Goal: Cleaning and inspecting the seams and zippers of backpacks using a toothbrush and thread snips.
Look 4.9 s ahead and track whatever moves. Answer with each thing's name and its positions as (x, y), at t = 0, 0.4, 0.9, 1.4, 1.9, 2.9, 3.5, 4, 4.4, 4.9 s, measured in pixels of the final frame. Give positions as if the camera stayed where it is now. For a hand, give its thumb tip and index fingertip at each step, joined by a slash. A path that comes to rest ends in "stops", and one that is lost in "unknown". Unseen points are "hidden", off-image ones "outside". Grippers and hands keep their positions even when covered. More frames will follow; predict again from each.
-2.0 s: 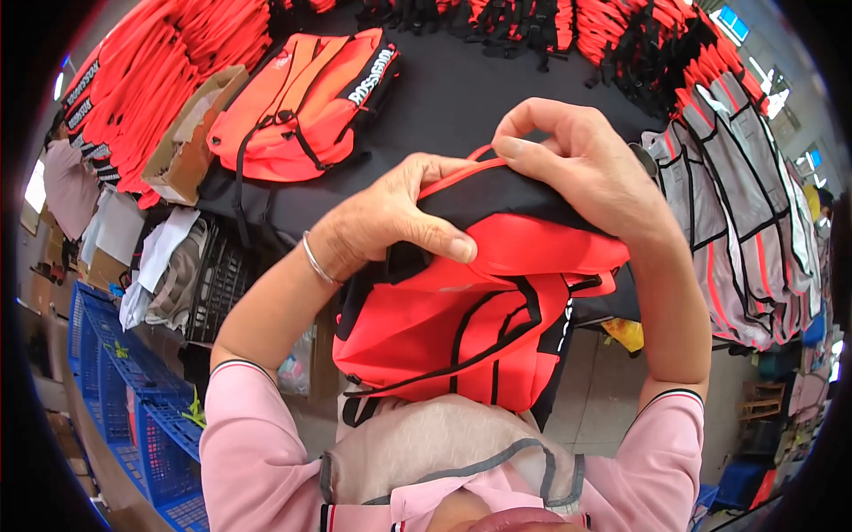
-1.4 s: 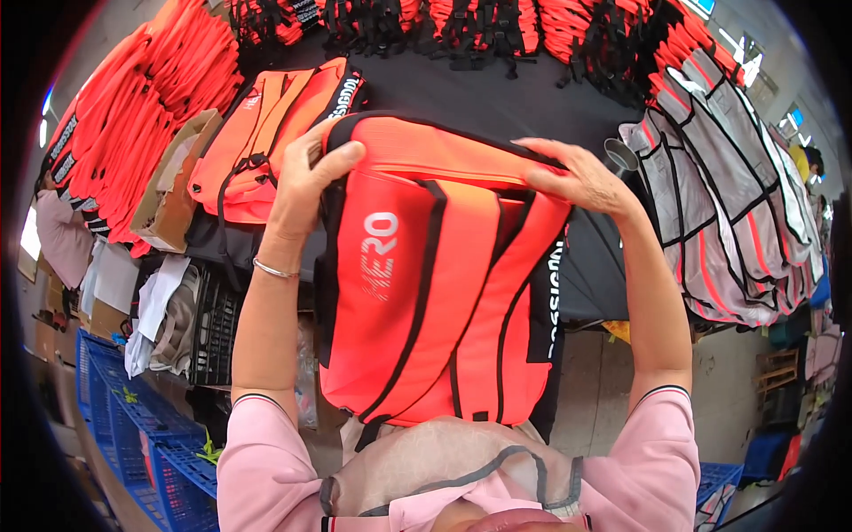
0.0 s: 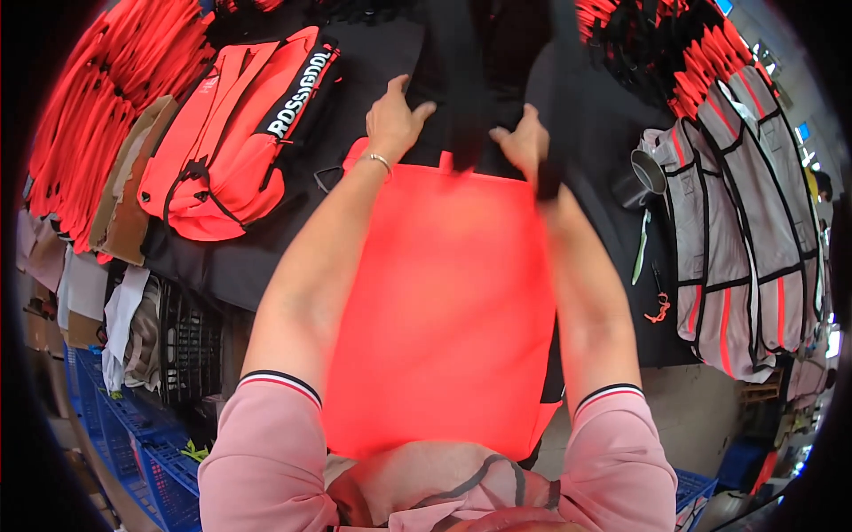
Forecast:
neon red and black HERO backpack: (446, 306) (437, 319) (440, 316) (422, 344) (423, 347) (431, 348) (432, 348) (423, 349) stops
black metal thread snips: (658, 281) (658, 281) (651, 269) (621, 234) (553, 221) (535, 245) (523, 251) (540, 212) (529, 212) (530, 213)
left hand: (424, 109)/(401, 88) (396, 133)/(396, 116) (477, 158)/(478, 132) (502, 280)/(502, 235) (503, 278)/(503, 252) (487, 247)/(482, 247) (492, 247)/(488, 247) (471, 240)/(467, 230) (455, 233)/(454, 228) (459, 237)/(451, 230)
right hand: (486, 126)/(517, 106) (486, 153)/(490, 149) (647, 277)/(653, 269) (609, 243)/(613, 228) (530, 223)/(541, 204) (530, 238)/(538, 216) (520, 242)/(529, 228) (517, 201)/(535, 194) (524, 207)/(532, 199) (525, 208)/(530, 199)

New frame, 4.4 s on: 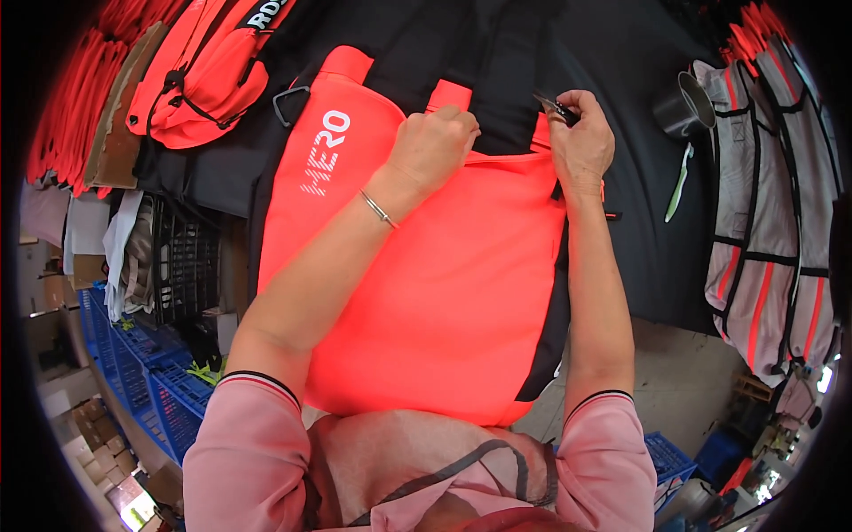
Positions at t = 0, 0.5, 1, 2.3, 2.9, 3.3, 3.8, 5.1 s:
black metal thread snips: (556, 109) (557, 110) (522, 110) (505, 130) (496, 132) (503, 134) (496, 123) (369, 95)
left hand: (468, 129)/(467, 124) (472, 134)/(463, 124) (461, 130)/(451, 126) (467, 130)/(457, 125) (467, 130)/(457, 126) (458, 146)/(453, 145) (376, 126)/(374, 115) (356, 105)/(350, 103)
right hand: (554, 111)/(563, 104) (554, 112)/(561, 103) (508, 119)/(532, 100) (502, 137)/(521, 126) (491, 135)/(506, 128) (496, 138)/(515, 130) (496, 144)/(512, 112) (379, 108)/(391, 89)

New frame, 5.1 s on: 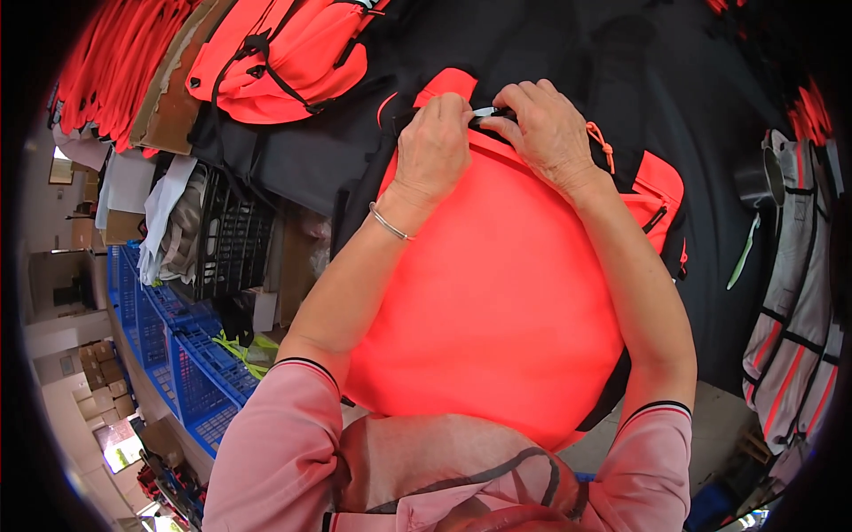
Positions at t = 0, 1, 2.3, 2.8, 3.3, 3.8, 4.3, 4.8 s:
neon red and black HERO backpack: (499, 273) (503, 279) (497, 276) (497, 279) (495, 275) (503, 270) (512, 290) (510, 312)
black metal thread snips: (494, 113) (594, 143) (533, 135) (653, 121) (656, 126) (654, 76) (634, 197) (684, 305)
left hand: (466, 114)/(461, 111) (505, 133)/(500, 130) (500, 128)/(495, 125) (553, 256)/(547, 251) (533, 200)/(533, 175) (539, 196)/(560, 165) outside (595, 296)/(614, 261)
right hand: (489, 123)/(506, 107) (575, 140)/(584, 128) (524, 142)/(548, 133) (625, 101)/(625, 115) (631, 97)/(624, 117) (636, 74)/(636, 88) (601, 183)/(609, 150) (659, 279)/(656, 286)

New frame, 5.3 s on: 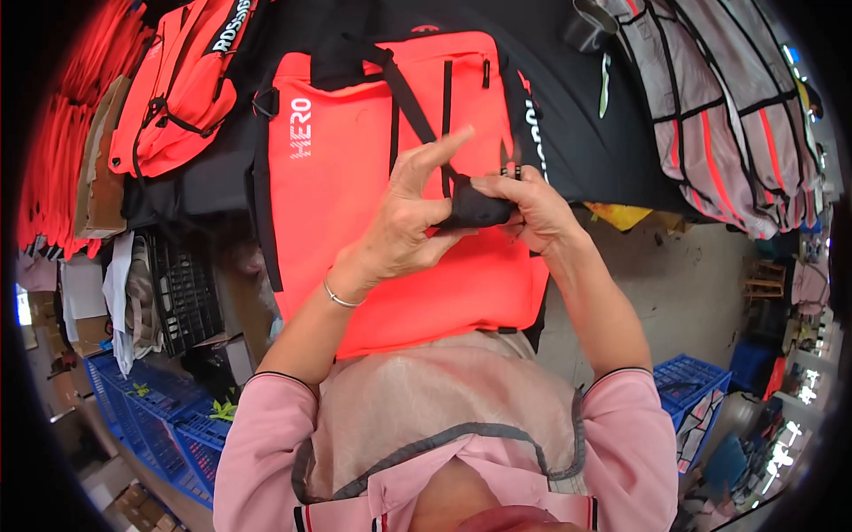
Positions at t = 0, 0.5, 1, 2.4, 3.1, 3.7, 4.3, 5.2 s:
neon red and black HERO backpack: (399, 193) (395, 199) (393, 203) (398, 234) (387, 216) stops
black metal thread snips: (510, 168) (518, 238) (491, 246) (469, 262) (484, 212) (472, 206) (492, 232) (476, 267)
left hand: (466, 231)/(472, 208) (459, 253)/(459, 233) (459, 257)/(464, 238) (425, 357)/(428, 360) (432, 287)/(430, 265) (430, 294)/(426, 267) (426, 290)/(430, 279) (441, 288)/(431, 288)
right hand: (481, 170)/(497, 186) (504, 241)/(511, 230) (483, 255)/(500, 241) (454, 275)/(469, 268) (444, 220)/(463, 225) (440, 227)/(457, 234) (463, 237)/(467, 235) (476, 277)/(487, 257)

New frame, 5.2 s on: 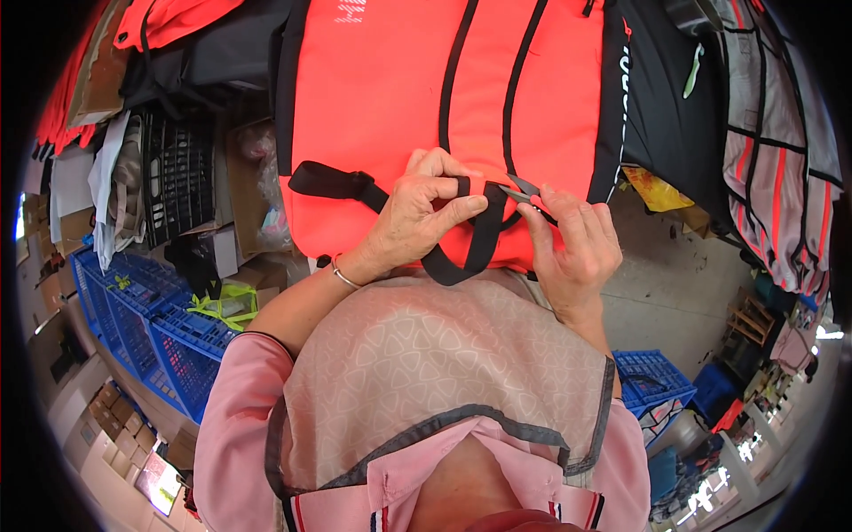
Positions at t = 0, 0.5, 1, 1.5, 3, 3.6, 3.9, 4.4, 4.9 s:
black metal thread snips: (530, 198) (531, 196) (531, 193) (533, 201) (536, 179) (477, 235) (525, 250) (512, 205) (510, 203)
left hand: (482, 210)/(468, 207) (483, 211)/(465, 208) (475, 214)/(453, 213) (476, 215)/(461, 214) (481, 194)/(469, 188) (481, 181)/(468, 177) (481, 177)/(470, 174) (482, 180)/(470, 171) (487, 181)/(475, 166)
right hand: (525, 209)/(547, 191) (527, 208)/(548, 189) (522, 204)/(535, 186) (527, 212)/(545, 197) (491, 181)/(509, 168) (494, 226)/(493, 215) (508, 247)/(507, 225) (534, 213)/(534, 197) (534, 217)/(527, 204)

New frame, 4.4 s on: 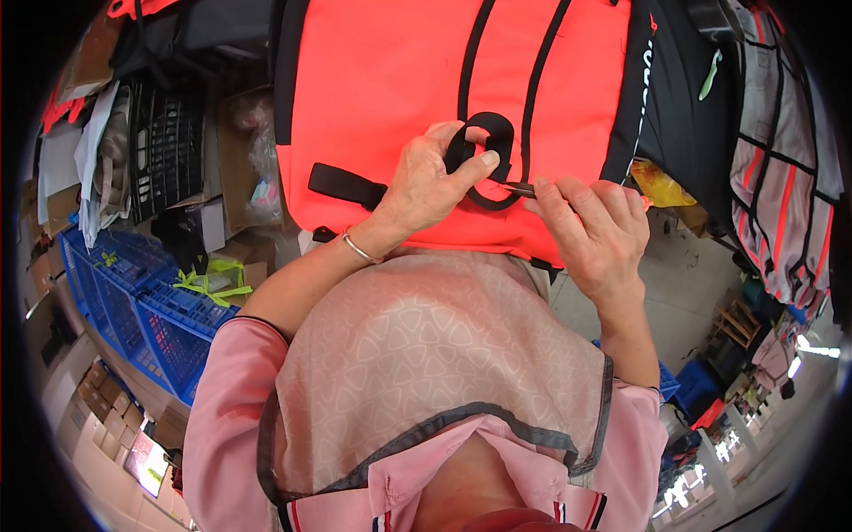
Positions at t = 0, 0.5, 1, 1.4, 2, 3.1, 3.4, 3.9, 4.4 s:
neon red and black HERO backpack: (453, 100) (454, 104) (455, 106) (454, 104) (454, 106) (453, 109) (453, 108) (458, 88) (477, 65)
black metal thread snips: (524, 190) (522, 188) (521, 190) (539, 216) (523, 184) (520, 186) (546, 197) (556, 254) (671, 110)
left hand: (491, 161)/(478, 151) (497, 162)/(483, 146) (495, 171)/(485, 148) (493, 167)/(480, 145) (496, 162)/(479, 146) (497, 165)/(481, 150) (494, 176)/(477, 160) (455, 240)/(464, 213) (540, 36)/outside
right hand: (546, 200)/(549, 184) (546, 204)/(541, 191) (543, 202)/(548, 190) (532, 218)/(537, 178) (551, 196)/(548, 185) (546, 197)/(548, 191) (573, 204)/(573, 189) (538, 243)/(533, 231) (648, 79)/(633, 95)

